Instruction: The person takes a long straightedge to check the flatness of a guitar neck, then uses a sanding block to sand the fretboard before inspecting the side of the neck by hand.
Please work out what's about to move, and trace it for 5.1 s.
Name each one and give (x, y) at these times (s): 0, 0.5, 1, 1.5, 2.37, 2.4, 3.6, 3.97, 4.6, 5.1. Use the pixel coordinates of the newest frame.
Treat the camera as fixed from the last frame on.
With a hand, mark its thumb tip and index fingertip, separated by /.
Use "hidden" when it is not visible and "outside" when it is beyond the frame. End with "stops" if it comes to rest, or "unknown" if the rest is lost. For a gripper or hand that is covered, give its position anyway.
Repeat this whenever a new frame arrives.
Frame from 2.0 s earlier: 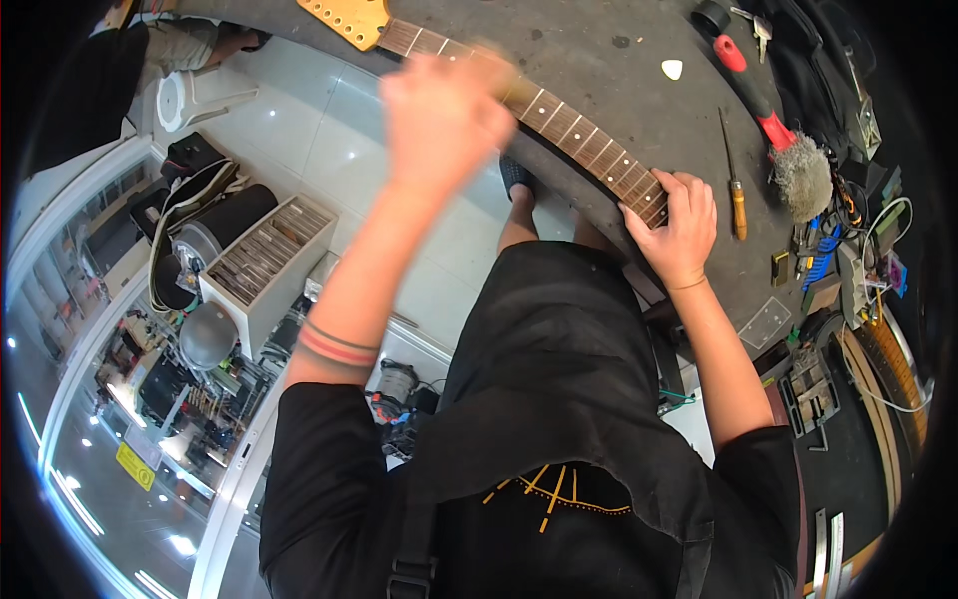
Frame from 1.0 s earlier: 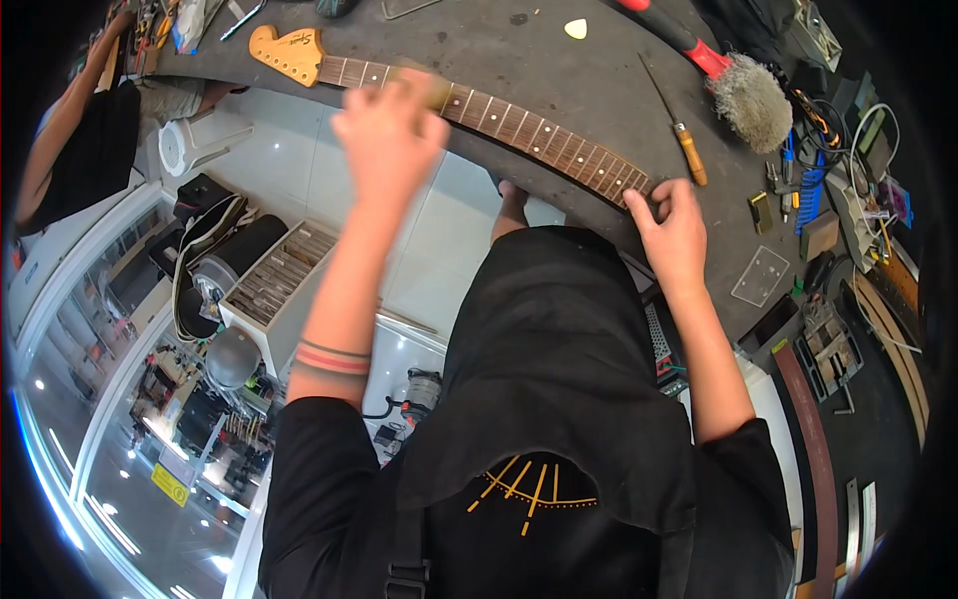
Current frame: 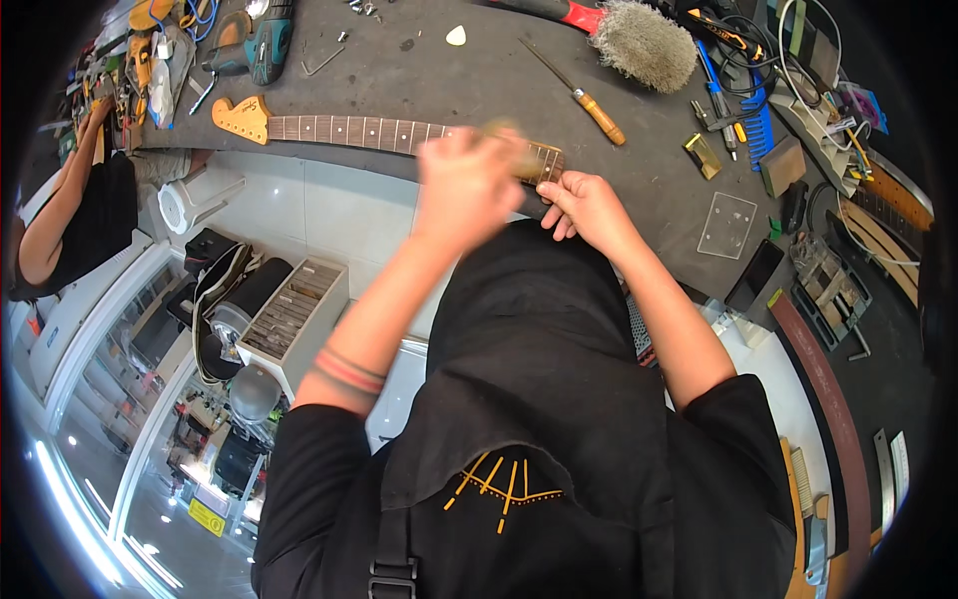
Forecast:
brown sanding block: (512, 151) (560, 164) (461, 150) (542, 166) (557, 165) (543, 163) (527, 166) (543, 172) (378, 127) (364, 125)
left hand: (498, 173)/(510, 141) (528, 185)/(546, 153) (457, 186)/(475, 132) (520, 192)/(548, 149) (535, 194)/(560, 154) (521, 190)/(547, 148) (505, 196)/(530, 147) (520, 201)/(544, 153) (387, 159)/(384, 112) (349, 152)/(347, 109)

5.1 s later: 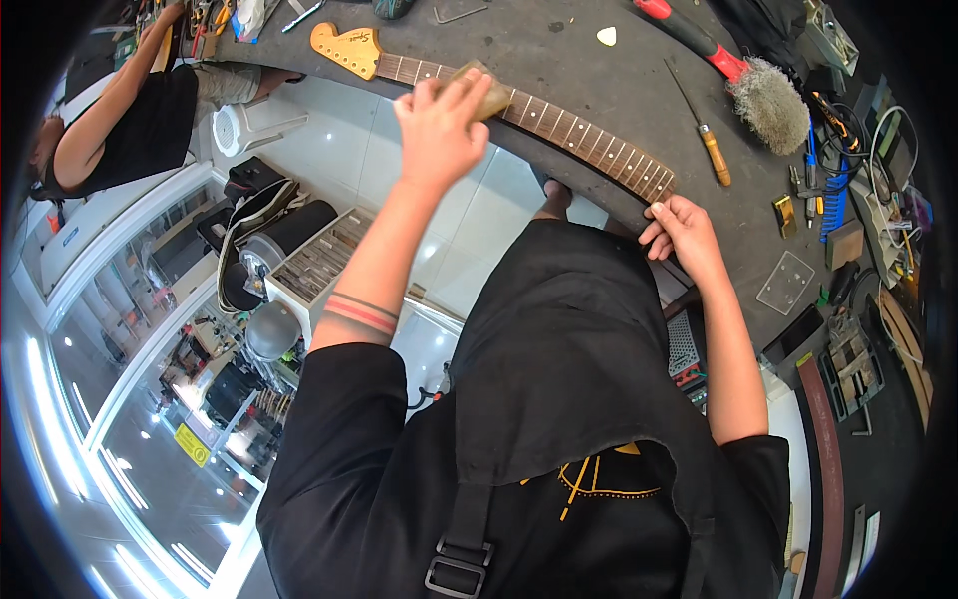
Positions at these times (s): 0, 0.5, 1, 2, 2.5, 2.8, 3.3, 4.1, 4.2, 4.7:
wooden guitar neck: (521, 109) (520, 104) (521, 102) (514, 100) (510, 100) (522, 112) (523, 111) (520, 111) (523, 107) (506, 97)
brown sanding block: (482, 91) (405, 65) (441, 73) (576, 136) (558, 122) (662, 181) (636, 168) (662, 186) (599, 149) (556, 120)
left hand: (459, 113)/(469, 70) (401, 86)/(399, 50) (430, 91)/(425, 55) (572, 169)/(599, 128) (562, 160)/(586, 122) (634, 197)/(665, 168) (602, 184)/(635, 151) (634, 204)/(667, 173) (580, 169)/(604, 130) (564, 157)/(584, 115)

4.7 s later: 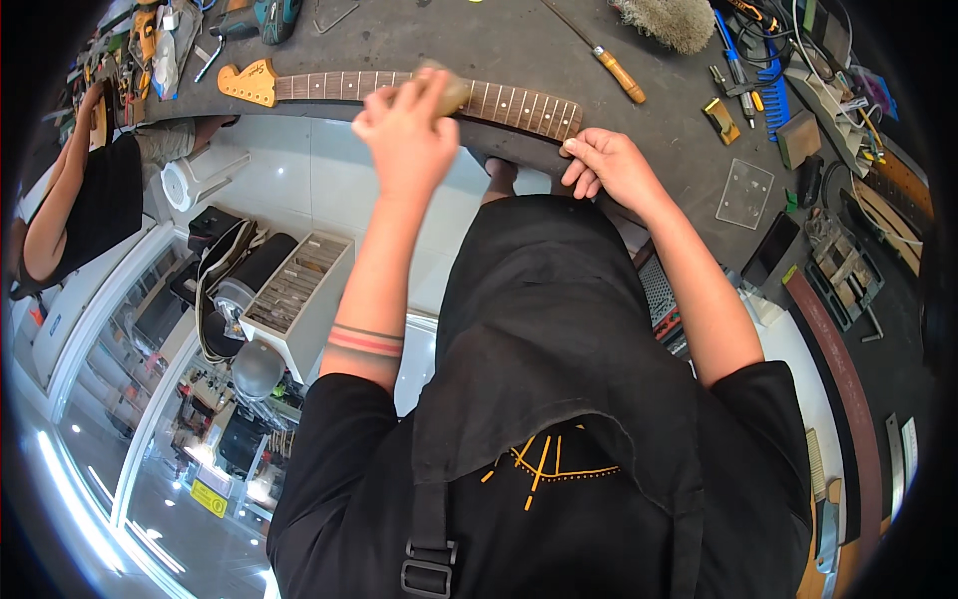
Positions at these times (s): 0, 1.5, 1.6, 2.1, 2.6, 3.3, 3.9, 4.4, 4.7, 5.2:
wooden guitar neck: (398, 84) (415, 89) stops
brown sanding block: (446, 90) (519, 106) (586, 124) (553, 113) (546, 115) (576, 122) (561, 124) (555, 119) (554, 121) (508, 106)
left hand: (465, 123)/(473, 76) (512, 136)/(523, 89) (562, 152)/(579, 109) (534, 140)/(555, 99) (539, 146)/(564, 105) (563, 153)/(586, 111) (551, 154)/(576, 114) (533, 143)/(568, 107) (532, 148)/(564, 112) (510, 139)/(530, 93)

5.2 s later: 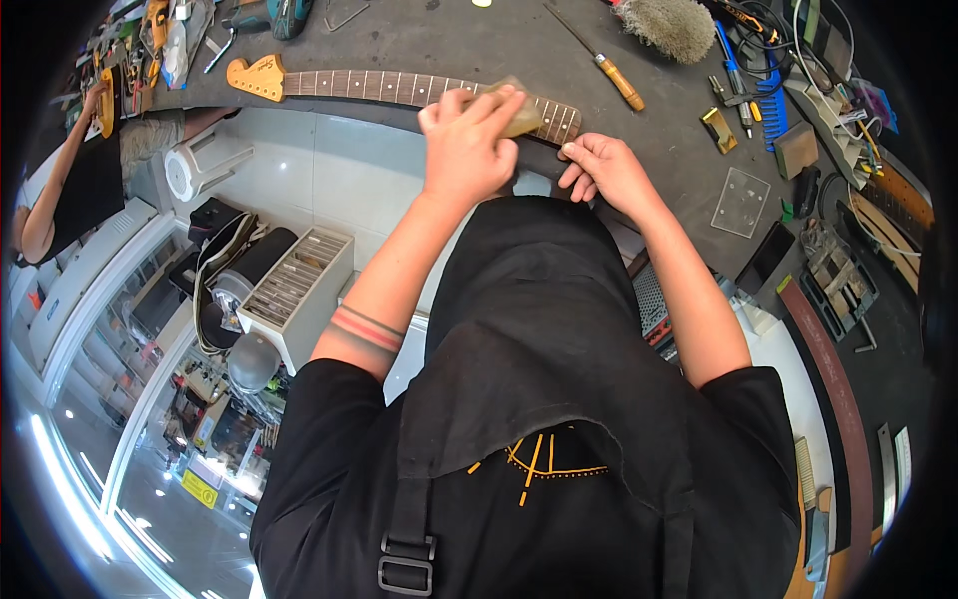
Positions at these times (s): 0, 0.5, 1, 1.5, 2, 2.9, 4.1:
wooden guitar neck: (419, 88) (402, 85) (407, 86) (452, 96) (458, 100) (413, 89) (397, 86)
brown sanding block: (510, 109) (439, 94) (443, 91) (314, 82) (304, 85) (443, 92) (423, 92)
left hand: (511, 142)/(532, 98) (454, 126)/(458, 79) (432, 122)/(428, 75) (334, 109)/(321, 69) (313, 113)/(306, 75) (436, 128)/(443, 80) (435, 126)/(440, 81)
right hand: (570, 148)/(562, 160) (567, 146)/(562, 161) (581, 149)/(576, 164) (607, 140)/(600, 168) (621, 135)/(609, 173) (588, 136)/(585, 165) (562, 142)/(564, 160)

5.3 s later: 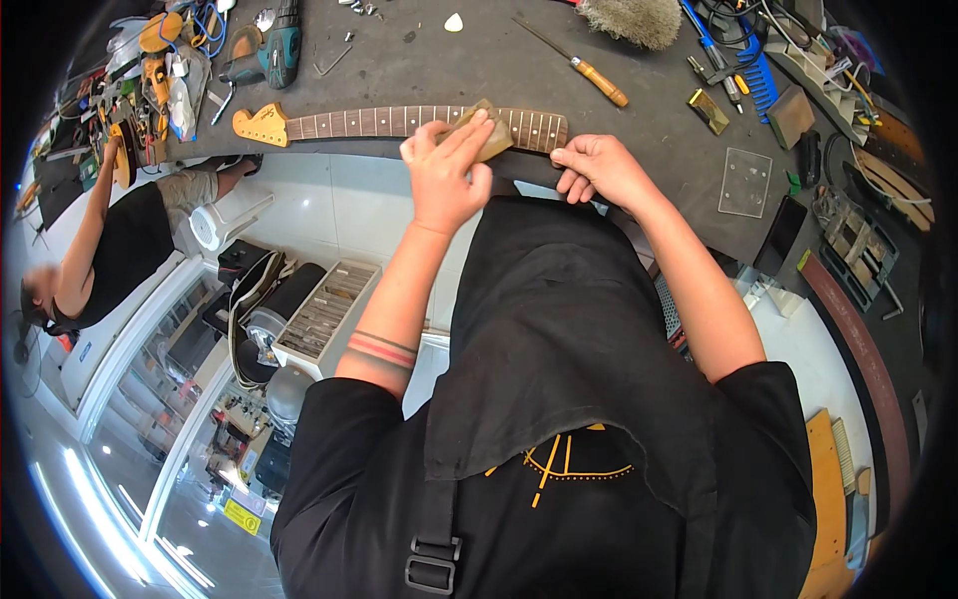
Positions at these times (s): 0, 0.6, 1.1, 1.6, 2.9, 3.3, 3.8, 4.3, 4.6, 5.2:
wooden guitar neck: (416, 120) (417, 124) (417, 122) (415, 122) (403, 113) (417, 113) (391, 116) (401, 112) (424, 109) (383, 157)
brown sanding block: (484, 130) (558, 139) (519, 133) (547, 133) (458, 116) (477, 119) (317, 177) (307, 161) (337, 76) (342, 71)
left hand: (488, 163)/(504, 125) (536, 164)/(561, 132) (516, 163)/(539, 128) (528, 161)/(544, 121) (471, 146)/(481, 105) (466, 146)/(466, 104) (328, 188)/(302, 167) (321, 171)/(298, 147) (357, 95)/(311, 68) (373, 148)/(393, 148)
right hand: (556, 152)/(559, 168) (555, 150)/(557, 167) (561, 155)/(556, 167) (558, 153)/(559, 165) (559, 150)/(563, 166) (570, 149)/(573, 164) (445, 136)/(421, 91) (486, 137)/(469, 95) (548, 148)/(544, 102) (489, 175)/(475, 139)

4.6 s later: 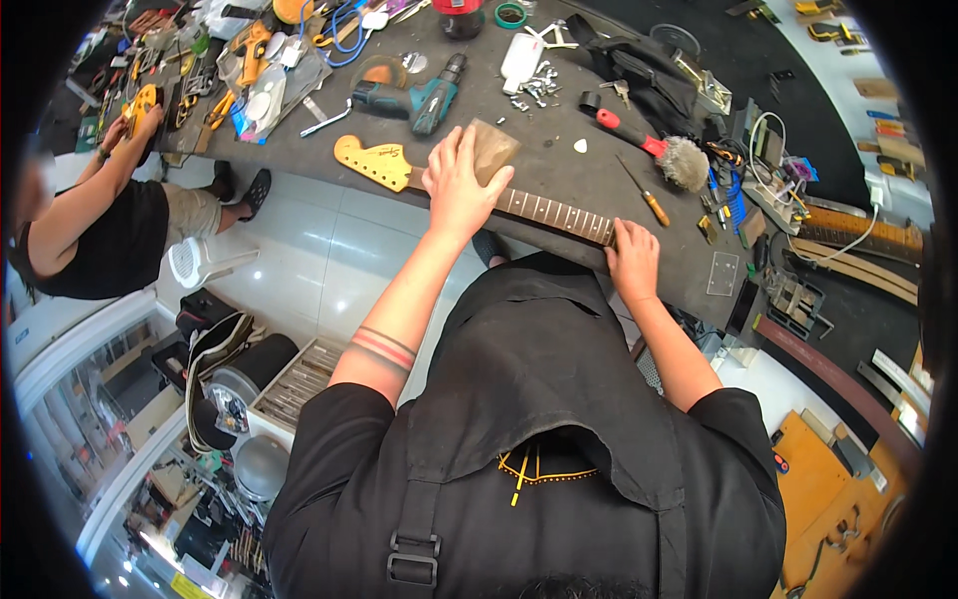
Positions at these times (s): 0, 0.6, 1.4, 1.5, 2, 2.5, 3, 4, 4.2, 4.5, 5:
wooden guitar neck: (516, 202) (506, 230) (569, 285) (567, 291) (570, 298) (578, 328) (596, 306) (673, 256) (645, 246) (583, 256) (552, 258)
left hand: (503, 172)/(471, 132) (509, 220)/(517, 225) (539, 303)/(540, 268) (521, 314)/(512, 269) (541, 339)/(501, 278) (611, 386)/(544, 313) (601, 361)/(551, 296) (466, 360)/(461, 297) (415, 304)/(452, 249) (370, 323)/(452, 265) (450, 314)/(477, 279)
right hand: (607, 250)/(615, 218) (579, 263)/(581, 235) (677, 250)/(688, 215) (700, 233)/(701, 203) (730, 203)/(718, 199) (740, 180)/(722, 179) (762, 184)/(747, 166) (760, 233)/(767, 186) (743, 252)/(765, 207) (724, 220)/(732, 187) (731, 211)/(724, 175)

